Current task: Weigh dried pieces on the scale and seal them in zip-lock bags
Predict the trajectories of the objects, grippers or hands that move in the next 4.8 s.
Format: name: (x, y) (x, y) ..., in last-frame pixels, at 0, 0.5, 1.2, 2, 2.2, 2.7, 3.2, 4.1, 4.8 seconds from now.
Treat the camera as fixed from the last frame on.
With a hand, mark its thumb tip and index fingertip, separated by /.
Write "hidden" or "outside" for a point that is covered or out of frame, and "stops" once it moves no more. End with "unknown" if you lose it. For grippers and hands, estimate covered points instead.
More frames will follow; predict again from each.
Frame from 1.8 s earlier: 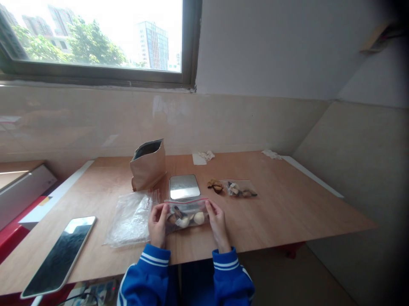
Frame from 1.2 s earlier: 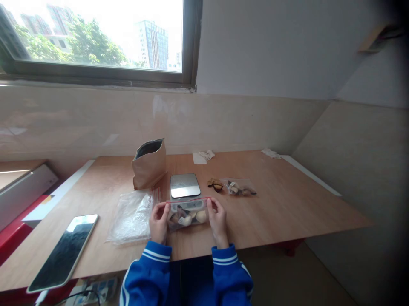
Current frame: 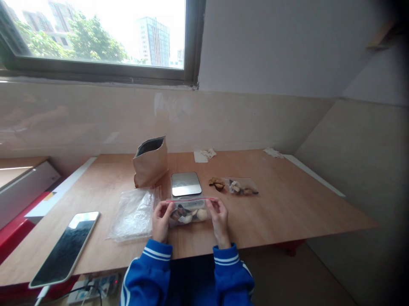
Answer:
left hand: (173, 205)/(172, 204) (177, 205)/(176, 204) (176, 206)/(177, 203) (176, 206)/(176, 206) (175, 207)/(175, 206) (180, 208)/(179, 206) (179, 208)/(178, 206) (183, 209)/(182, 209) (184, 212)/(183, 211)
right hand: (208, 201)/(208, 201) (203, 203)/(200, 201) (204, 205)/(202, 204) (199, 206)/(197, 204) (199, 206)/(197, 204) (199, 206)/(198, 204) (199, 206)/(197, 205) (196, 207)/(194, 207) (192, 209)/(190, 210)

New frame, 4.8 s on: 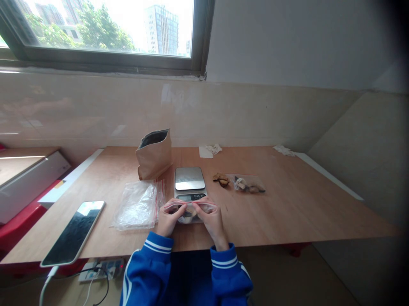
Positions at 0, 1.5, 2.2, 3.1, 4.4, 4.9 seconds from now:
filled clear zip-lock bag: (190, 212) (193, 212) (255, 195) (249, 181) stops
brown paper pouch with red label: (155, 157) (155, 157) (155, 157) (157, 164) (162, 173) (163, 176)
small pile of brown dried pieces: (222, 180) (222, 180) (222, 180) (214, 172) hidden (186, 167)
left hand: (187, 206)/(185, 205) (182, 198)/(189, 213) (148, 181)/(147, 176) stops
right hand: (194, 204)/(192, 205) (208, 199)/(201, 208) (265, 182)/(282, 177) (213, 175)/(209, 168) (170, 169)/(165, 168) unknown

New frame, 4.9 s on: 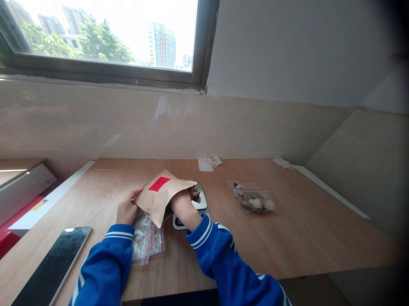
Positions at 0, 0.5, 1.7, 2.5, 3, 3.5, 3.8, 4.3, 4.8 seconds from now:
handful of dark dried slices: hidden hidden hidden hidden hidden (176, 205) (208, 200) (199, 203) (199, 202)

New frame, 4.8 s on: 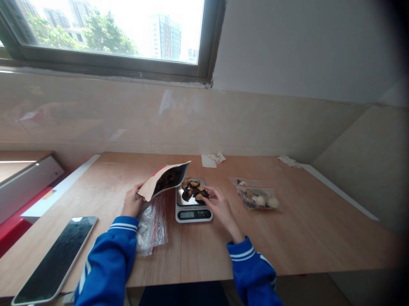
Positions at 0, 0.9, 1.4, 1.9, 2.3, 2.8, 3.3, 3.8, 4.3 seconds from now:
right hand: (205, 197)/(203, 188) (206, 193)/(206, 190) (206, 194)/(207, 190) (205, 193)/(206, 189) (204, 192)/(206, 188) (204, 196)/(204, 191) (211, 190)/(205, 188) (202, 195)/(206, 190) (198, 196)/(204, 188)

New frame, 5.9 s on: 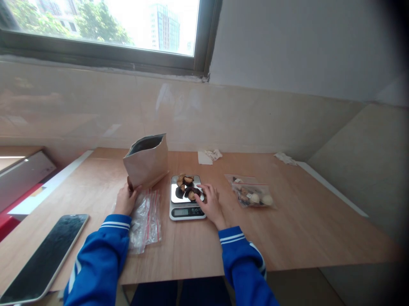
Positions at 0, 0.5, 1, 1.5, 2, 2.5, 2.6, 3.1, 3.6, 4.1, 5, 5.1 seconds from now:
clear zip-lock bag with red strip: hidden hidden hidden hidden hidden hidden hidden (135, 222) (145, 209) (161, 206) (159, 193) (160, 193)
handful of dark dried slices: (194, 195) (194, 194) (193, 194) (193, 194) (193, 194) (193, 194) (193, 194) (193, 194) (193, 194) (193, 194) (198, 190) (197, 187)
left hand: (140, 186)/(138, 184) (141, 186)/(137, 185) (130, 188)/(117, 178) (131, 210)/(130, 198) (135, 177)/(130, 172) (134, 181)/(115, 168) (134, 195)/(124, 185) (140, 226)/(139, 219) (148, 221)/(148, 213) (141, 209)/(143, 205) (152, 193)/(149, 185) (154, 194)/(150, 185)
right hand: (196, 195)/(197, 187) (196, 196)/(197, 189) (207, 190)/(204, 186) (207, 192)/(203, 190) (212, 193)/(208, 189) (212, 191)/(208, 188) (211, 190)/(207, 187) (212, 191)/(205, 189) (168, 213)/(167, 210) (186, 201)/(188, 210) (194, 194)/(200, 186) (193, 191)/(199, 183)

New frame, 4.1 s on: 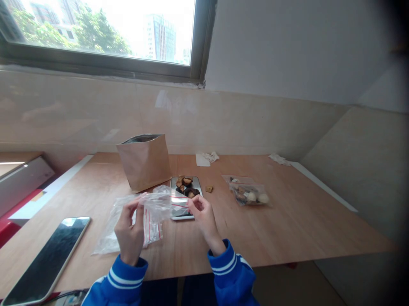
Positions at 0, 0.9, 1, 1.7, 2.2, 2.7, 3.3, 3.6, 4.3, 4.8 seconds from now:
clear zip-lock bag with red strip: (163, 205) (160, 194) (161, 194) (160, 194) (157, 195) (162, 195) (165, 197) (164, 198) (161, 195) (165, 198)
small pile of brown dried pieces: (183, 184) (183, 184) (183, 184) (183, 184) (182, 187) (174, 177) (169, 184) (166, 183) (160, 185) (163, 189)
handful of dark dried slices: (192, 193) (198, 190) (197, 187) (160, 193) (157, 196) (162, 195) (165, 197) (164, 197) (163, 198) (167, 204)
left hand: (144, 208)/(145, 204) (154, 194)/(151, 187) (155, 195)/(151, 186) (154, 197)/(149, 186) (150, 198)/(145, 187) (154, 197)/(150, 187) (156, 197)/(152, 186) (154, 197)/(151, 187) (152, 197)/(149, 187) (156, 203)/(151, 189)
right hand: (186, 199)/(188, 208) (194, 193)/(199, 186) (193, 191)/(198, 183) (185, 175)/(179, 169) (178, 190)/(177, 180) (168, 171)/(166, 169) (161, 185)/(161, 181) (162, 184)/(159, 174) (170, 184)/(165, 178) (174, 192)/(168, 180)

